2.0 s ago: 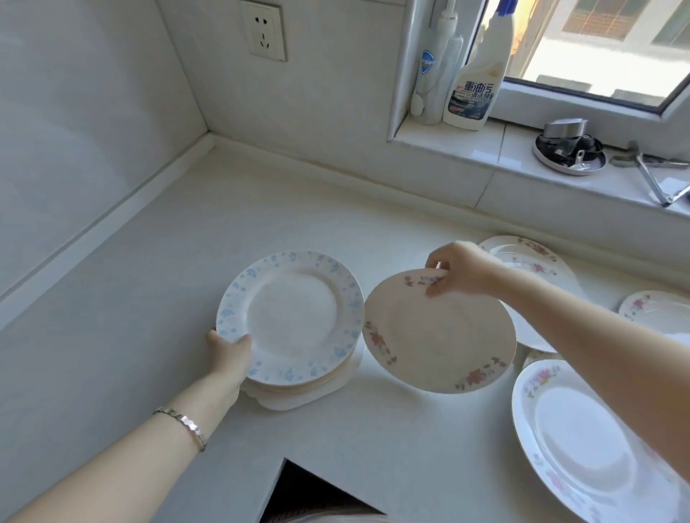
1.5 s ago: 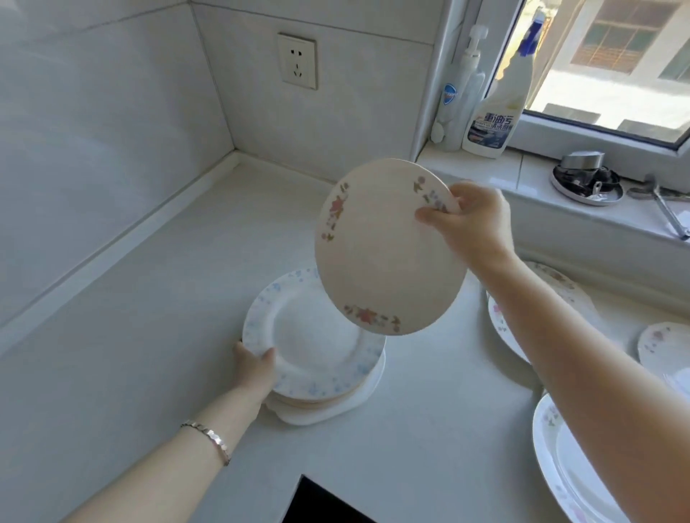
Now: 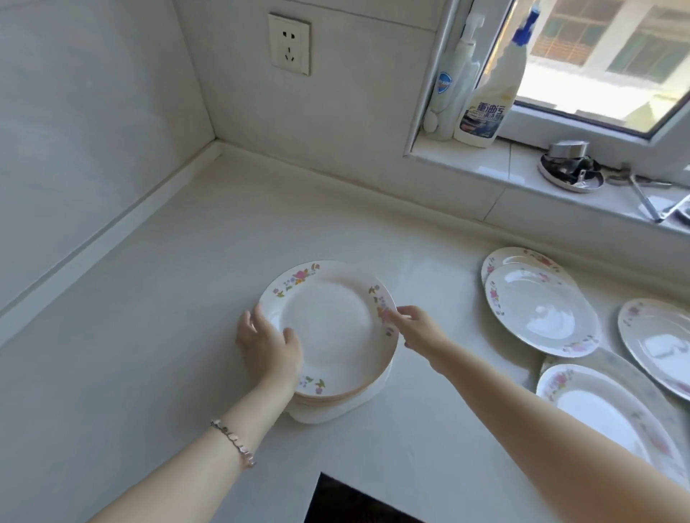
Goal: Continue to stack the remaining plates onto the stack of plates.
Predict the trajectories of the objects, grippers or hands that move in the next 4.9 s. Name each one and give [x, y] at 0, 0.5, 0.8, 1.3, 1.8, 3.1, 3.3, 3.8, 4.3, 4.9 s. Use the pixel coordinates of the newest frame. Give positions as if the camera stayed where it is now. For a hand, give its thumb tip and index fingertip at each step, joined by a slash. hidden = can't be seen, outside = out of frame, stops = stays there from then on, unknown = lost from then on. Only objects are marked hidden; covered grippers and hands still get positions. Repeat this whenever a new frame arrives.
pink floral plate: [328, 328] [297, 319] [297, 319] [297, 319] [297, 319] [297, 319] [297, 319] hidden hidden hidden
pink floral plate: [524, 270] [524, 270] [524, 270] [524, 270] [517, 285] [314, 317] [317, 318] [326, 327] [298, 325] [293, 299]
pink floral plate: [541, 311] [541, 311] [541, 311] [557, 306] [654, 294] [507, 307] [504, 311] [483, 309] [393, 332] [345, 336]
left hand: [280, 331]/[258, 307] [472, 318]/[487, 323] [495, 327]/[508, 330] [480, 314]/[472, 318] [501, 292]/[490, 297] [243, 314]/[248, 323] [250, 315]/[247, 332] [262, 329]/[243, 345] [265, 322]/[250, 301] [258, 326]/[254, 304]
right hand: [387, 311]/[385, 319] [576, 357]/[566, 355] [613, 330]/[613, 335] [583, 312]/[579, 315] [674, 307]/[680, 304] [547, 311]/[573, 316] [546, 317]/[566, 318] [525, 313]/[542, 312] [439, 329]/[449, 301] [393, 328]/[407, 313]

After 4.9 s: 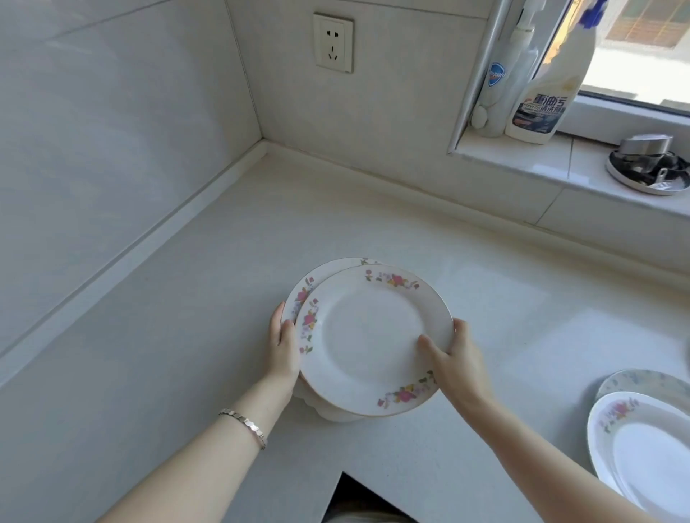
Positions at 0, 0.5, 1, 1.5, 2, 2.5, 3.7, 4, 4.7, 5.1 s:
pink floral plate: [373, 339] [357, 327] [353, 326] [352, 323] [344, 321] [344, 321] [344, 321] [344, 321] hidden hidden
pink floral plate: [652, 458] [652, 458] [652, 458] [652, 458] [652, 458] [651, 482] [564, 355] [445, 294] [352, 312] [352, 320]
blue floral plate: [647, 386] [647, 386] [647, 386] [647, 386] [647, 386] [647, 386] [679, 442] [637, 377] [554, 305] [540, 285]
left hand: [288, 321]/[286, 299] [292, 315]/[290, 300] [288, 311]/[314, 313] [283, 312]/[300, 320] [502, 360]/[521, 371] [608, 454]/[593, 458] [529, 361]/[511, 347] [402, 305]/[388, 294] [304, 309]/[304, 307] [302, 316]/[281, 347]
right hand: [423, 334]/[439, 320] [399, 318]/[427, 299] [405, 322]/[400, 316] [404, 327]/[406, 317] [609, 440]/[596, 426] outside outside outside [621, 312]/[654, 335] [606, 289]/[640, 308]

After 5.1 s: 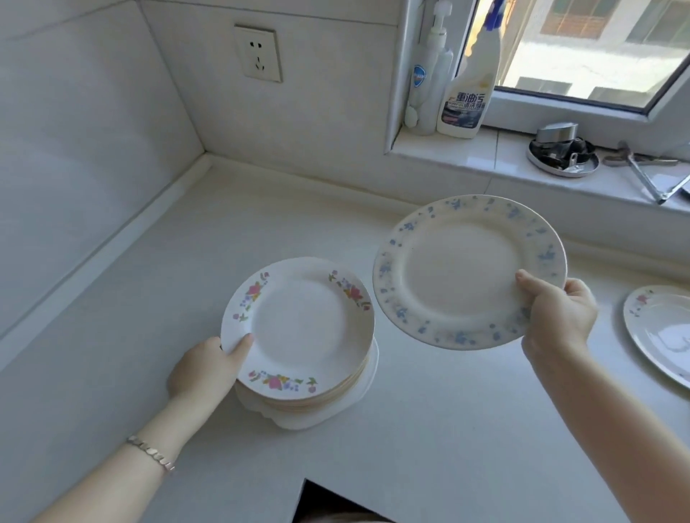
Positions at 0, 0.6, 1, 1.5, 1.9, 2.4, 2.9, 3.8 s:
pink floral plate: [299, 327] [267, 329] [253, 298] hidden hidden hidden hidden hidden
blue floral plate: [469, 272] [338, 319] [313, 330] [296, 324] [296, 324] [293, 322] [296, 323] hidden
left hand: [246, 329]/[226, 363] [233, 334]/[225, 314] [230, 335]/[223, 312] [229, 327]/[255, 323] [232, 328]/[260, 324] [230, 268]/[254, 293] [259, 257]/[278, 292] [673, 427]/[683, 440]
right hand: [518, 270]/[544, 284] [380, 305]/[395, 307] [362, 312]/[370, 310] [362, 288]/[349, 293] [373, 307]/[339, 311] [357, 318]/[355, 318] [351, 319]/[351, 317] outside

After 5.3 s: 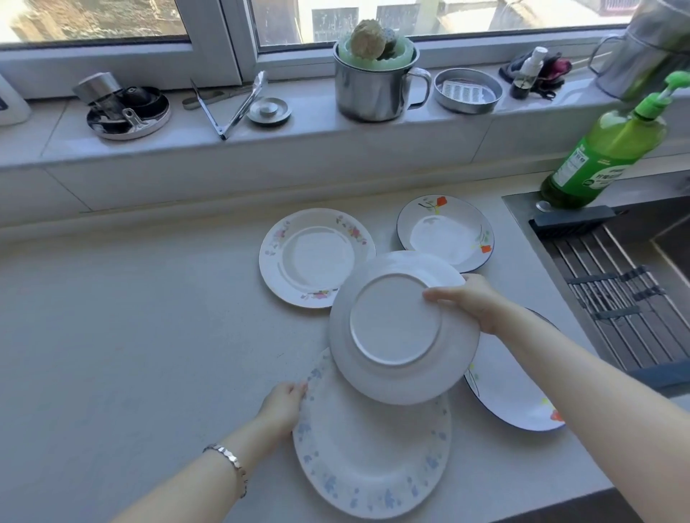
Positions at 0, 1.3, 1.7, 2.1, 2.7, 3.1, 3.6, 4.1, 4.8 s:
blue floral plate: [372, 431] outside outside outside outside outside outside hidden hidden
blue floral plate: [402, 327] outside outside outside outside outside outside outside outside
left hand: [302, 380]/[306, 402] outside outside outside outside outside outside outside outside
right hand: [422, 297]/[423, 288] outside outside outside outside outside outside outside outside

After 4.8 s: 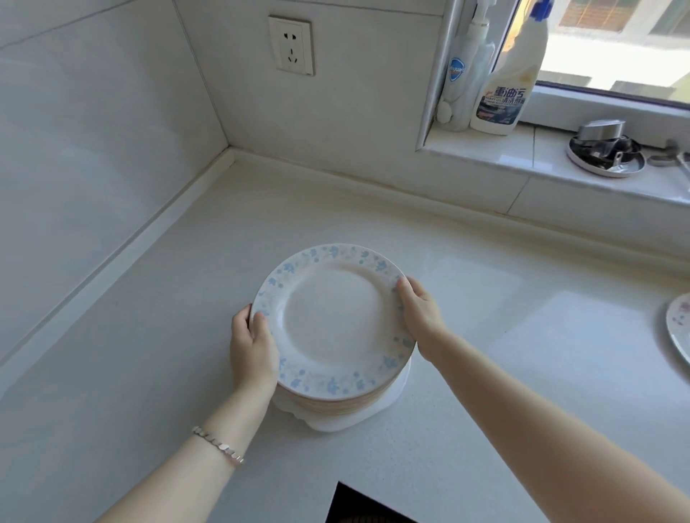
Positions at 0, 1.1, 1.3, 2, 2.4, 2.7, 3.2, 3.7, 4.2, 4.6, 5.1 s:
blue floral plate: [333, 321] hidden hidden [362, 323] hidden hidden hidden hidden hidden hidden hidden
pink floral plate: [680, 327] outside outside [476, 313] [327, 321] [334, 317] [334, 319] [357, 333] stops
left hand: [257, 314]/[256, 305] [629, 357]/[656, 365] [626, 349]/[649, 356] [409, 277]/[413, 310] [253, 304]/[247, 337] [261, 294]/[248, 319] [255, 300]/[255, 289] [319, 303]/[308, 282] outside outside outside
right hand: [400, 278]/[384, 278] outside outside [592, 330]/[587, 325] [404, 320]/[398, 317] [406, 309]/[409, 290] [397, 283]/[403, 273] [429, 304]/[416, 311] outside outside outside

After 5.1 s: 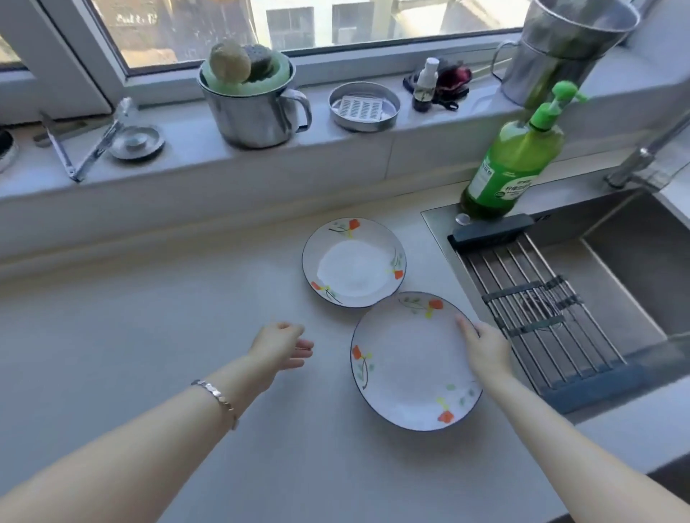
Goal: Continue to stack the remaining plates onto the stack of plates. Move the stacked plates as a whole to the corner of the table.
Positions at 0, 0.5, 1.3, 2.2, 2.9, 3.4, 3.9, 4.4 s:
dark-rimmed plate with orange flowers: [354, 262] [335, 264] outside outside outside outside outside outside
dark-rimmed plate with orange flowers: [416, 360] [412, 303] [78, 406] outside outside outside outside outside
left hand: [300, 329]/[304, 334] [300, 286]/[305, 290] outside outside outside outside outside outside
right hand: [460, 317]/[475, 344] [462, 284]/[462, 317] [25, 343]/[62, 374] outside outside outside outside outside

